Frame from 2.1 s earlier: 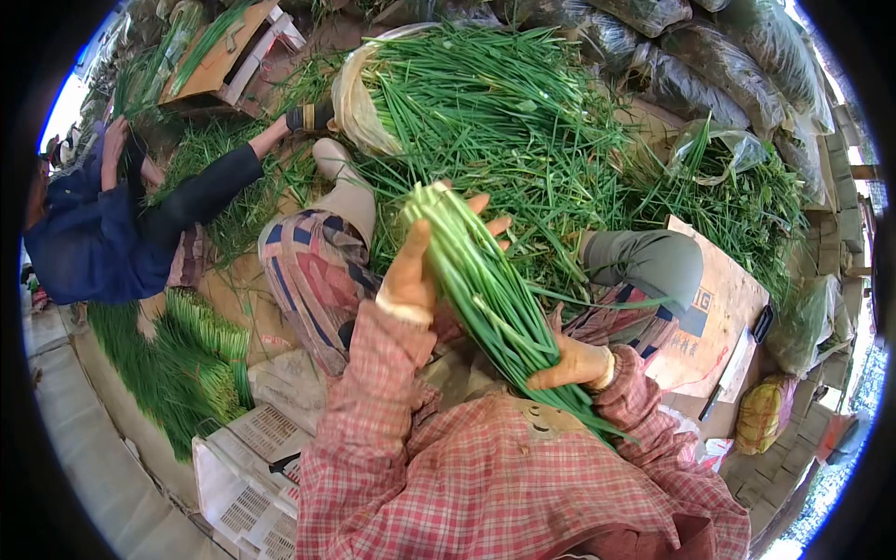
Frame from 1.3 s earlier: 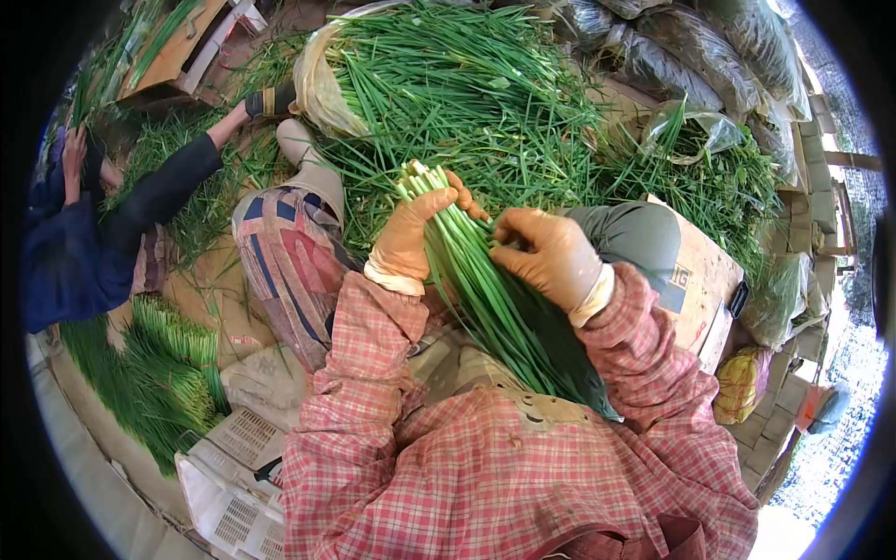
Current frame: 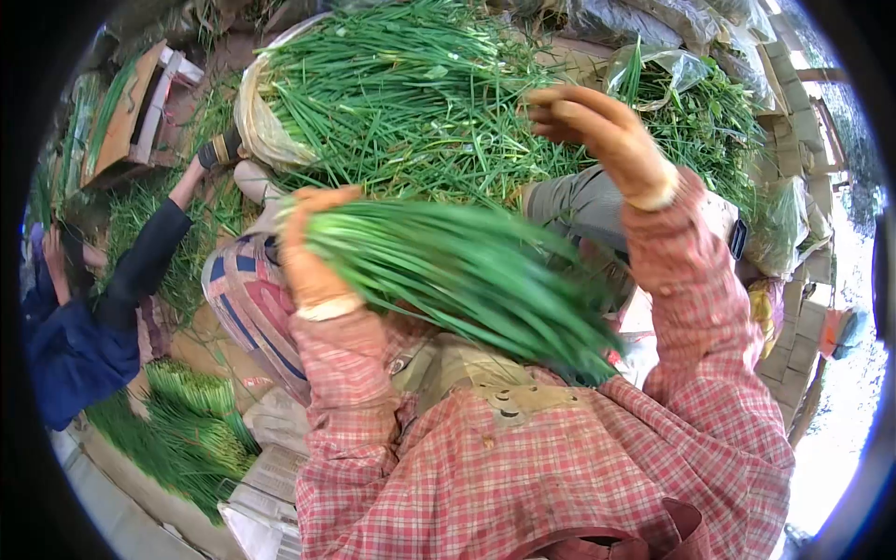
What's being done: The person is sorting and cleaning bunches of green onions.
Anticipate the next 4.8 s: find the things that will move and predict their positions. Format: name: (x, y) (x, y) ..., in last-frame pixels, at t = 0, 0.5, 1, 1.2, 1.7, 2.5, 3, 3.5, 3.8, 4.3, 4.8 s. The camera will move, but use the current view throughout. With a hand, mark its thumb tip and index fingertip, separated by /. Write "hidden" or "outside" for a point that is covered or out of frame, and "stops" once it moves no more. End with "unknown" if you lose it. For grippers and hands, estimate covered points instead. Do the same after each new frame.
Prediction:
thick bunch of cleaned green onions: (448, 273) (263, 138) hidden (852, 347) (798, 303) (873, 304) (699, 273) (704, 259) stops
small bunch of green onions: hidden hidden hidden hidden hidden hidden hidden hidden hidden (482, 79) (469, 92)
left hand: (306, 202)/(318, 194) (95, 319)/(94, 296) unknown
right hand: (569, 105)/(537, 96) (686, 228)/(671, 214) (767, 371)/(866, 280) (791, 324)/(819, 307) (683, 274)/(705, 259) unknown

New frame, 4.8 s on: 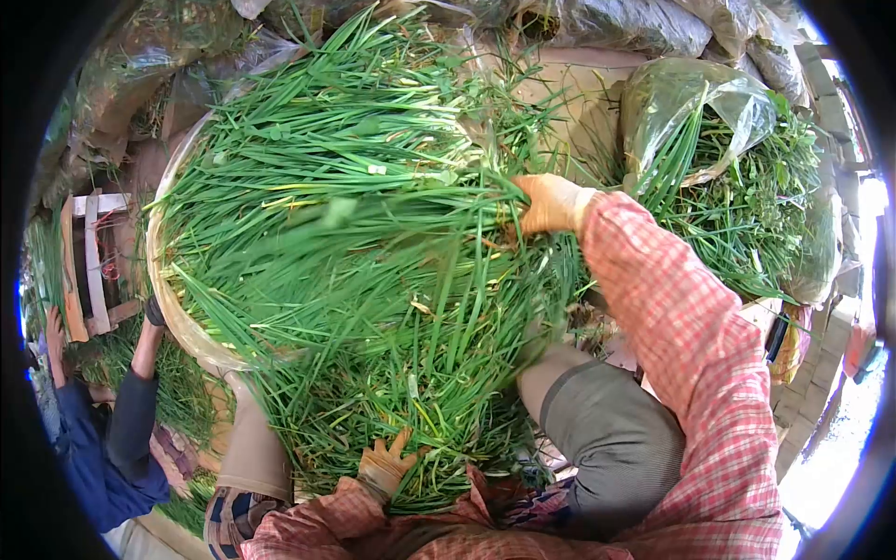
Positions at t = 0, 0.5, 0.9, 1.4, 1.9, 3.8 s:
small bunch of green onions: (413, 224) (370, 276) (349, 271) (362, 409) (354, 445) outside
left hand: (395, 460)/(426, 446) (399, 469)/(422, 452) (416, 435)/(413, 375) (388, 430)/(406, 416) (373, 474)/(403, 445) unknown
right hand: (515, 236)/(501, 193) (468, 270)/(454, 244) (465, 266)/(455, 244) (427, 367)/(435, 332) (401, 344)/(410, 319) outside

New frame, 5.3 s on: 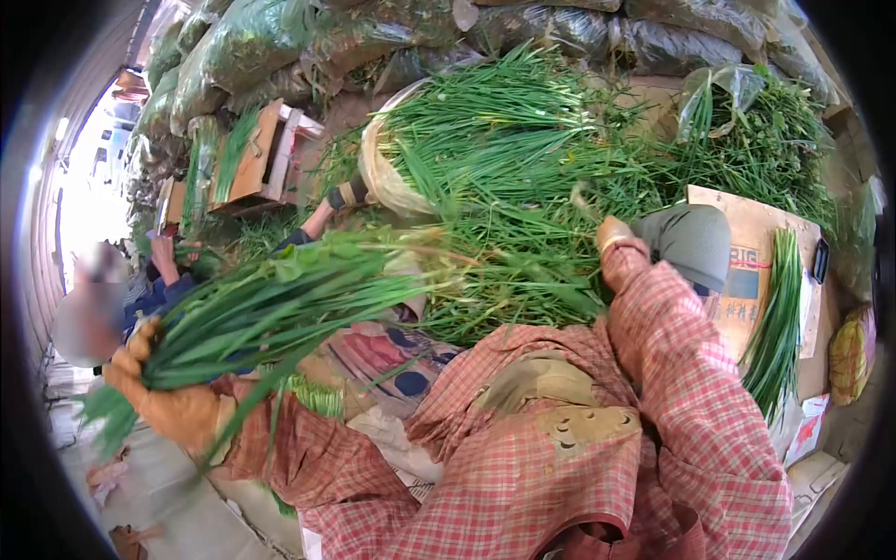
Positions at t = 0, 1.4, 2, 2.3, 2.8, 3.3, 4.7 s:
small bunch of green onions: (273, 308) (380, 342) (380, 339) (380, 338) (377, 333) (406, 347) (402, 367)
left hand: (117, 359)/(146, 363) (163, 326)/(182, 333) (276, 402)/(283, 397) (295, 406)/(293, 408) (287, 413)/(292, 407) (294, 400)/(300, 395) (297, 409)/(302, 408)
right hand: (587, 236)/(590, 228) (444, 289)/(412, 323) (620, 163)/(617, 155) (429, 331)/(431, 321) (469, 253)/(463, 230) (579, 180)/(579, 168) (428, 314)/(435, 308)

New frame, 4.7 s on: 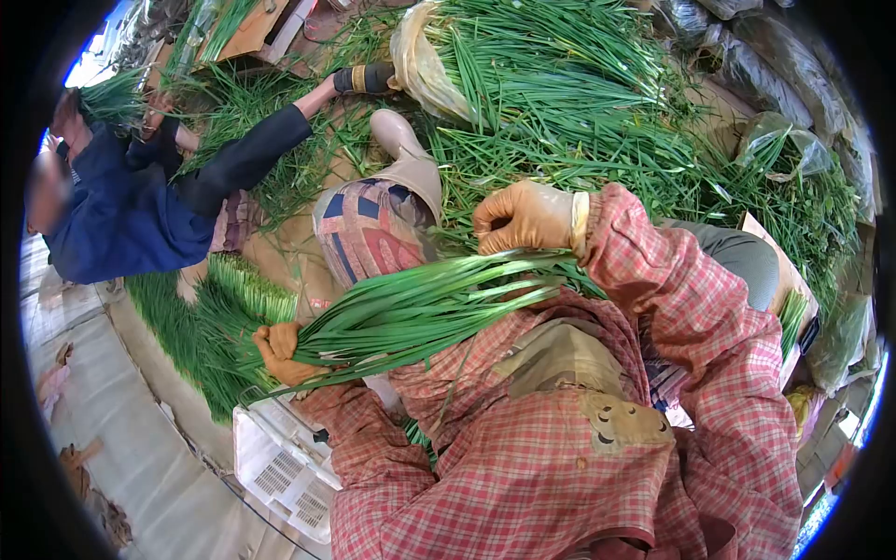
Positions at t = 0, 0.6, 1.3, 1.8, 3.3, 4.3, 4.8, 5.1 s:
small bunch of green onions: (413, 308) (406, 288) (403, 302) (395, 294) (416, 289) (420, 283) (408, 269) (406, 277)
left hand: (254, 333)/(262, 335) (292, 346)/(307, 370) (289, 358)/(297, 357) (273, 350)/(284, 348) (321, 342)/(322, 333) (306, 358)/(318, 350) (323, 355)/(329, 345) (317, 364)/(323, 357)
right hand: (480, 253)/(485, 245) (497, 251)/(525, 217) (413, 197)/(411, 198) (435, 140)/(465, 113) (655, 142)/(654, 148) (573, 233)/(580, 222) (535, 286)/(527, 277) (545, 283)/(545, 291)

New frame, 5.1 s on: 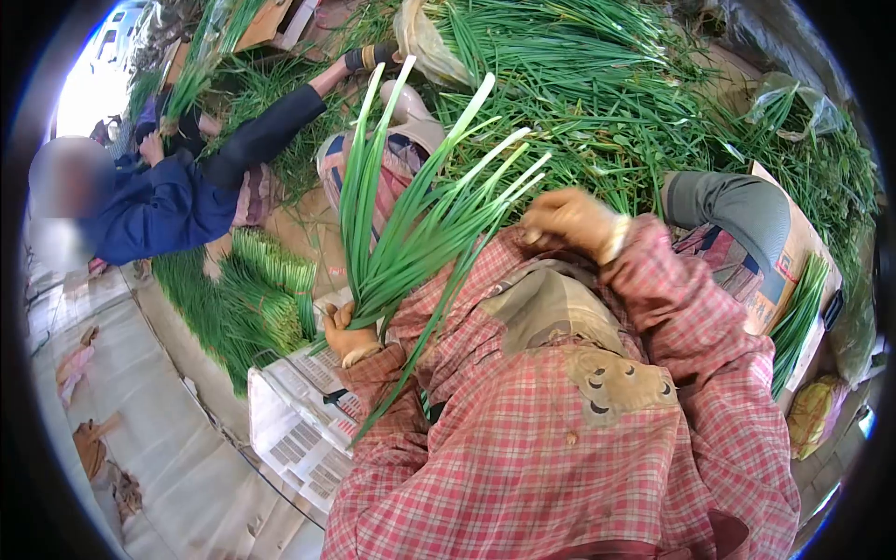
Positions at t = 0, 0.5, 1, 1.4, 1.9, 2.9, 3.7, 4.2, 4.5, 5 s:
small bunch of green onions: (409, 231) (407, 236) (388, 248) (541, 211) (735, 129) (628, 195) (649, 194) (622, 198) (681, 194) (779, 198)
left hand: (320, 315)/(326, 307) (322, 315)/(324, 306) (255, 322)/(264, 316) (565, 463)/(578, 435) (522, 128)/(519, 59) (589, 162)/(585, 134) (276, 159)/(250, 115) (636, 114)/(651, 116) (681, 124)/(689, 130) (799, 90)/(802, 108)
right hand: (527, 214)/(529, 225) (559, 231)/(547, 237) (503, 271)/(504, 270) (562, 108)/(464, 102) (726, 232)/(697, 193) (620, 276)/(604, 257) (634, 260)/(627, 241) (632, 292)/(621, 254) outside (736, 274)/(780, 195)

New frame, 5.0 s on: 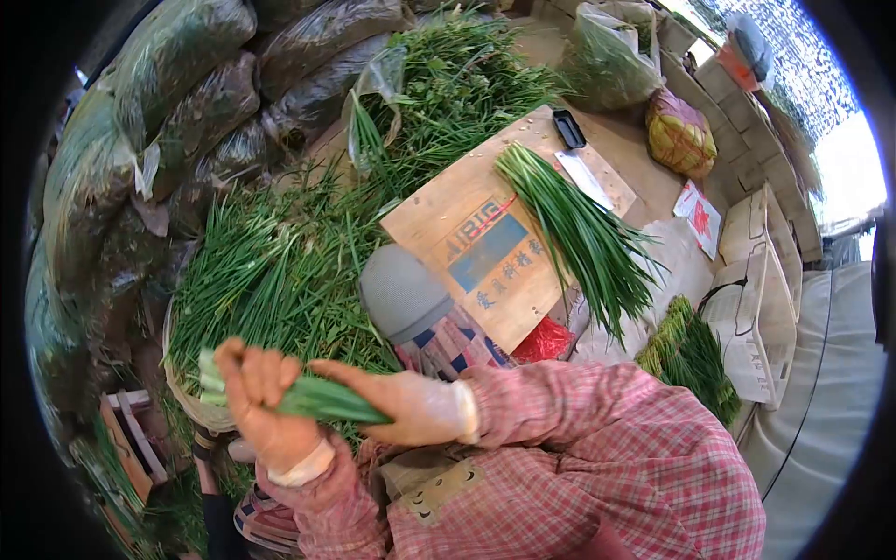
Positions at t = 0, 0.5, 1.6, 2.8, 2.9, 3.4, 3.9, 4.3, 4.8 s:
small bunch of green onions: (308, 395) (522, 191) hidden hidden hidden hidden hidden (512, 244) (512, 244)
leafy bunch of green onions with weeds: hidden hidden (242, 286) (196, 309) (176, 320) (214, 345) (236, 390) (249, 399) (223, 489)
handful of untrimmed green onions: hidden hidden hidden (224, 268) (210, 258) (222, 258) (245, 278) stops
left hand: (222, 355)/(238, 343) (302, 336)/(282, 329) (348, 399)/(340, 384) (215, 303)/(223, 310) (201, 313)/(209, 318) (252, 348)/(259, 352) (293, 402)/(298, 406) (359, 412)/(352, 409) (203, 534)/(184, 461)
right hand: (371, 431)/(325, 355) (525, 220)/(532, 182) (286, 262)/(277, 245) (248, 247)/(246, 239) (237, 241)/(237, 233) (241, 273)/(250, 275) (255, 372)/(272, 360) (281, 432)/(274, 421) (295, 492)/(260, 476)

